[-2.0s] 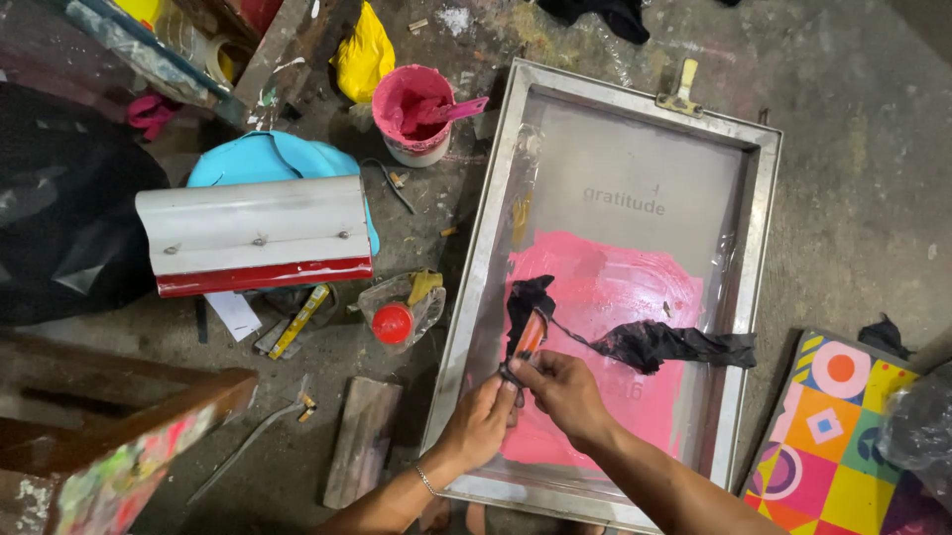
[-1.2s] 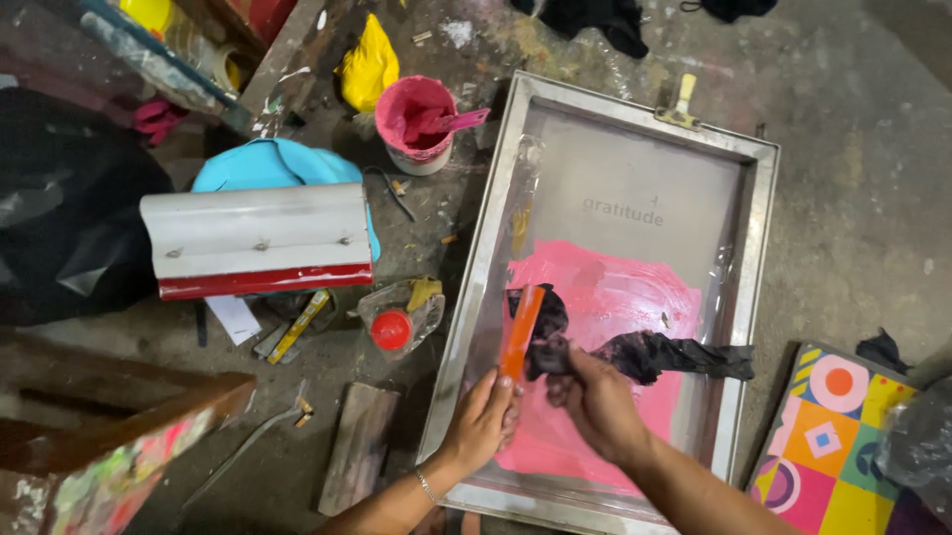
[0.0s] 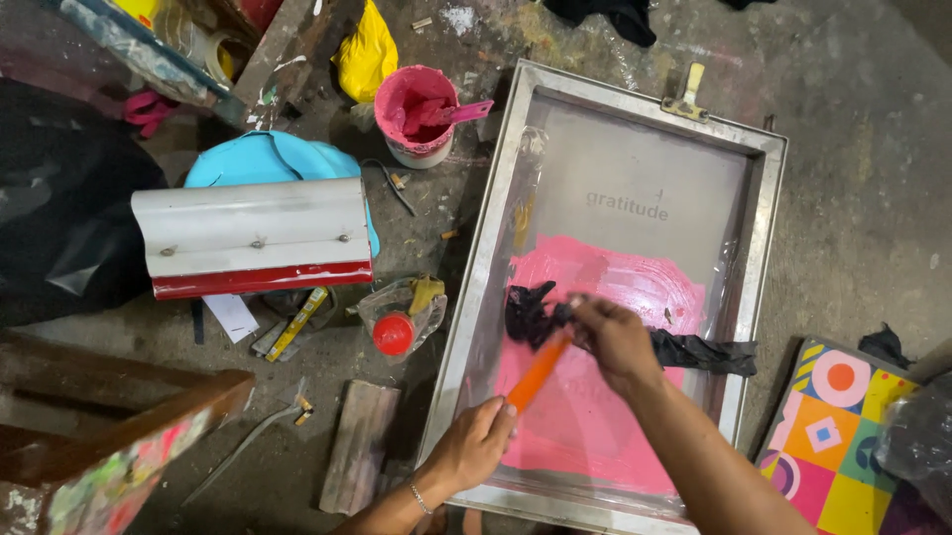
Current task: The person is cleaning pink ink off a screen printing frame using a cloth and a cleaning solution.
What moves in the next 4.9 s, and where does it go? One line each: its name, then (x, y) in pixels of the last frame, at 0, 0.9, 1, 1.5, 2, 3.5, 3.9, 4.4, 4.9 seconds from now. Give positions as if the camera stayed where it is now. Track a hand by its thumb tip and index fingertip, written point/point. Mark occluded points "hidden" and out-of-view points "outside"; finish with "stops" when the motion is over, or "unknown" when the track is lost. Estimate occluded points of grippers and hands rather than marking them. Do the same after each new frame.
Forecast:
orange squeegee blade: (535, 374) (521, 375) (521, 369) (497, 351) (510, 349) (520, 355) (521, 351) (518, 358) (522, 363)
black cloth rag: (535, 315) (526, 311) (526, 310) (536, 323) (538, 317) (524, 307) (544, 297) (532, 303) (530, 305)
left hand: (511, 406)/(507, 433) (511, 401)/(512, 408) (511, 400)/(509, 411) (490, 364)/(506, 396) (499, 371)/(497, 420) (513, 380)/(525, 364) (514, 383)/(521, 353) (508, 384)/(519, 353) (511, 383)/(526, 361)
right hand: (575, 309)/(567, 299) (540, 318)/(538, 326) (541, 311)/(538, 324) (554, 344)/(553, 343) (511, 363)/(534, 342) (556, 295)/(547, 295) (576, 293)/(573, 279) (543, 314)/(541, 293) (551, 314)/(544, 304)

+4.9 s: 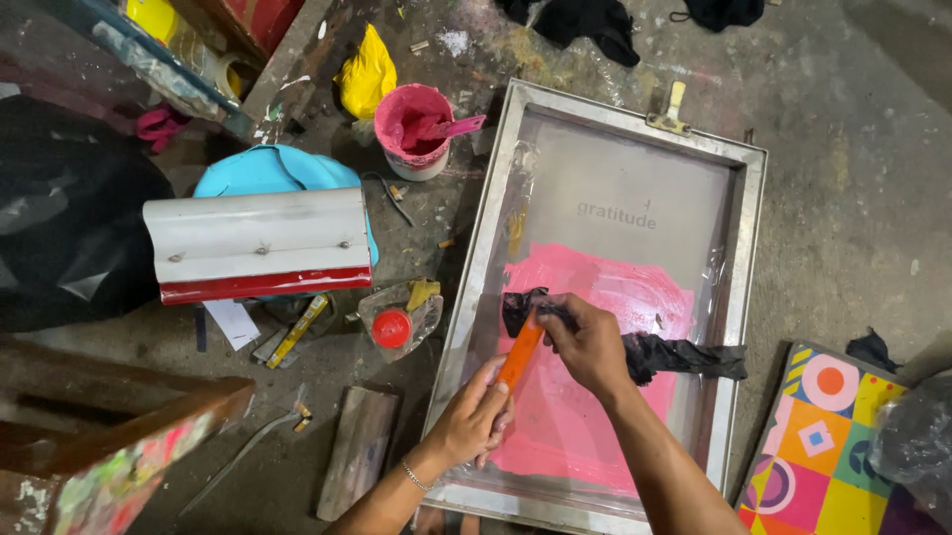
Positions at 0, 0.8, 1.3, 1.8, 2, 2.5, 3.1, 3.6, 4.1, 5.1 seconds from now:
orange squeegee blade: (516, 364) (488, 367) (487, 368) (485, 365) (497, 387) (457, 357) (478, 390) (501, 414) (504, 406) (519, 403)
black cloth rag: (524, 308) (525, 305) (524, 309) (523, 305) (526, 310) (513, 315) (519, 333) (512, 335) (522, 338) (523, 337)
left hand: (506, 384)/(521, 363) (501, 359)/(507, 364) (502, 359)/(503, 369) (501, 353)/(505, 365) (500, 362)/(511, 349) (463, 350)/(472, 346) (448, 355)/(461, 352) (490, 391)/(484, 394) (464, 404)/(465, 410) (506, 426)/(509, 447)
right hand: (543, 316)/(537, 306) (511, 337)/(510, 316) (511, 342)/(517, 333) (508, 341)/(506, 307) (545, 311)/(540, 306) (482, 376)/(480, 362) (546, 405)/(544, 392) (501, 420)/(515, 414) (557, 398)/(553, 386) (550, 348)/(548, 337)

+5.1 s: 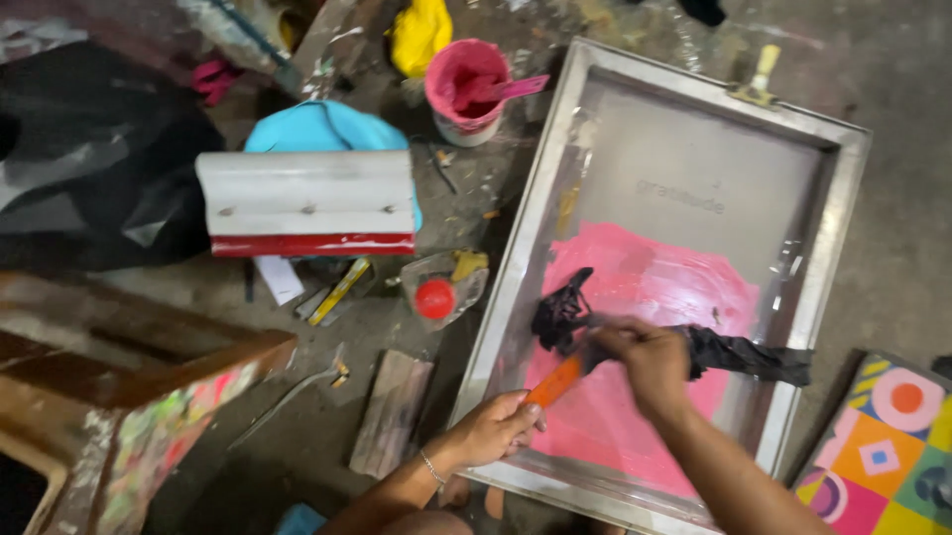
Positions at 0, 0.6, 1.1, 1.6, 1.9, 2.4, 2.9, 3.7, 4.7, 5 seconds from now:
orange squeegee blade: (553, 385) (392, 351) (387, 333) stops
black cloth rag: (564, 318) (591, 331) (572, 321) (591, 321) (608, 316) (597, 324) (583, 312) (618, 313) (614, 312) (610, 323)
wooden squeegee handle: (391, 413) (391, 413) (398, 413) (515, 411) (552, 393) (551, 378) (542, 337) (568, 358) (559, 352) (561, 355)
left hand: (538, 405)/(539, 427) (385, 374)/(377, 359) (409, 396)/(383, 378) (521, 352)/(537, 343) (547, 321)/(572, 335) (545, 311)/(559, 307) (531, 292)/(526, 277) (558, 308)/(565, 297) (553, 309)/(554, 312) (554, 317)/(555, 318)
right hand: (593, 332)/(591, 321) (624, 299)/(621, 301) (596, 307)/(598, 318) (606, 321)/(609, 306) (605, 328)/(604, 305) (585, 314)/(589, 312) (561, 349)/(567, 349) (624, 292)/(627, 281) (607, 313)/(610, 309) (617, 302)/(612, 294)

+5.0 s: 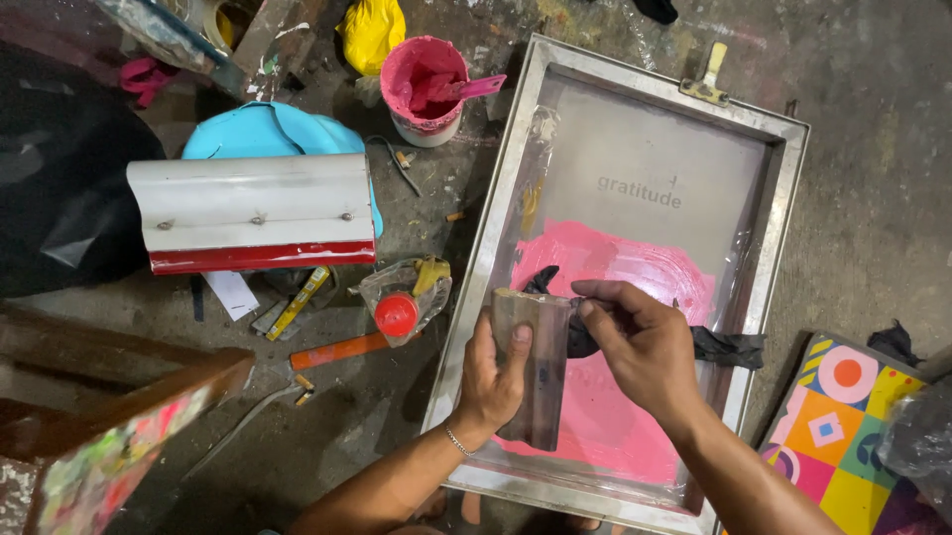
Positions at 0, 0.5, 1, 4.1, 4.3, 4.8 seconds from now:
black cloth rag: (579, 330) (581, 333) (583, 334) (713, 360) (719, 355) (657, 348)
wooden squeegee handle: (531, 369) (535, 374) (534, 374) (518, 321) (541, 365) (530, 330)
left hand: (523, 328)/(524, 328) (527, 333)/(526, 330) (526, 332)/(529, 325) (516, 308)/(512, 297) (531, 310)/(518, 298) (508, 269)/(521, 265)
right hand: (584, 309)/(579, 301) (583, 312)/(586, 305) (572, 317)/(574, 309) (578, 316)/(577, 300) (596, 299)/(594, 296) (573, 373)/(565, 376)

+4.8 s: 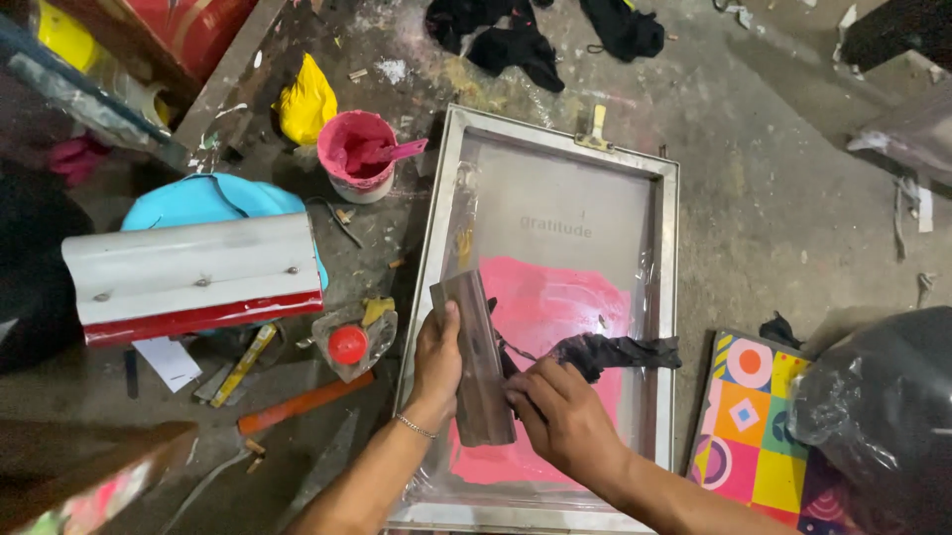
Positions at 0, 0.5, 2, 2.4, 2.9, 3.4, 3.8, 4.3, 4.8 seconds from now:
black cloth rag: (583, 354) (581, 351) (543, 350) (528, 327) (533, 346) (531, 348) (527, 340) (562, 355) (533, 319)
wooden squeegee handle: (476, 358) (483, 372) (487, 380) (491, 387) (488, 391) (486, 383) (486, 384) (467, 351) (492, 393)
left hand: (449, 304)/(461, 301) (457, 315)/(461, 309) (466, 324)/(477, 317) (481, 329)/(487, 337) (479, 332)/(483, 343) (483, 345)/(475, 346) (479, 343)/(476, 338) (442, 297)/(452, 303) (473, 328)/(479, 330)
right hand: (516, 388)/(510, 392) (519, 381)/(519, 384) (550, 330)/(557, 321) (525, 326)/(523, 308) (521, 332)/(531, 324) (529, 323)/(532, 338) (524, 327)/(525, 323) (509, 395)/(506, 391) (526, 310)/(524, 308)

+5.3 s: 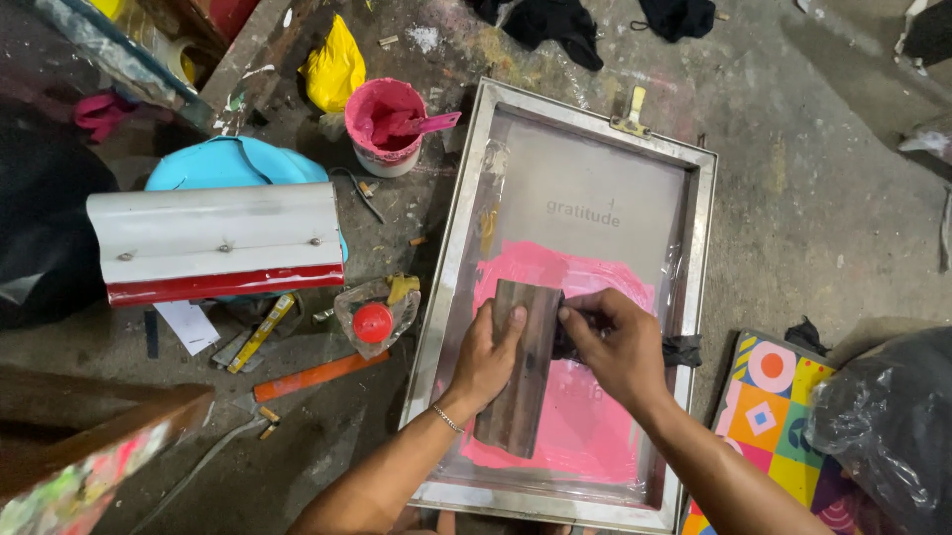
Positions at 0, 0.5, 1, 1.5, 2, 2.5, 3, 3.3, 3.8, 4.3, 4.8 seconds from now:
black cloth rag: (568, 336) (567, 342) (559, 341) (584, 348) (600, 346) (563, 329) (575, 352) (565, 365) (553, 380) (557, 370) (570, 338)
wooden squeegee handle: (518, 367) (508, 363) (510, 365) (492, 337) (509, 356) (523, 365) (490, 309) (500, 315) (500, 327) (498, 349) (528, 400)
left hand: (514, 307)/(508, 310) (506, 316)/(501, 320) (507, 308)/(506, 309) (468, 282)/(477, 281) (485, 294)/(494, 293) (508, 297)/(511, 298) (450, 266)/(473, 276) (456, 271)/(489, 288) (462, 279)/(487, 289) (483, 299)/(494, 301) (528, 408)/(530, 352)
right hand: (562, 316)/(566, 308) (550, 322)/(557, 315) (546, 319)/(545, 318) (529, 379)/(525, 372) (540, 361)/(537, 363) (551, 316)/(551, 317) (545, 419)/(541, 413) (546, 393)/(560, 383) (552, 364)/(555, 363) (573, 345)/(572, 342) (581, 407)/(567, 400)

